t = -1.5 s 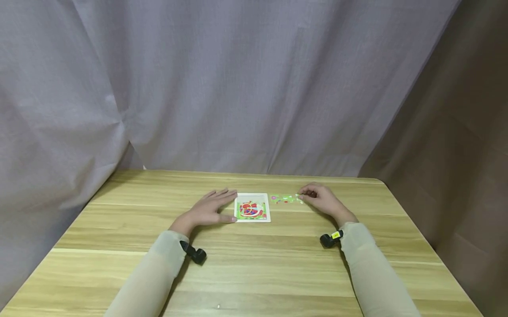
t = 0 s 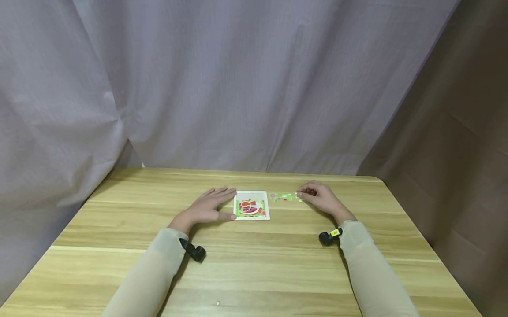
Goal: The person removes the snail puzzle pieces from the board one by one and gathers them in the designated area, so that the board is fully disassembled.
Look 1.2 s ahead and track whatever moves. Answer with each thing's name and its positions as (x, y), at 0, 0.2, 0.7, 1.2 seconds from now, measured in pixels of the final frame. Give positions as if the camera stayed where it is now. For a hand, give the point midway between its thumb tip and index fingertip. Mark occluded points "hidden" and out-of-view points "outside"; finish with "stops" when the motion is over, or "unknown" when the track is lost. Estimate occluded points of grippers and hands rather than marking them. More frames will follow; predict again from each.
right hand: (306, 193) (306, 192) (302, 183) (276, 180)

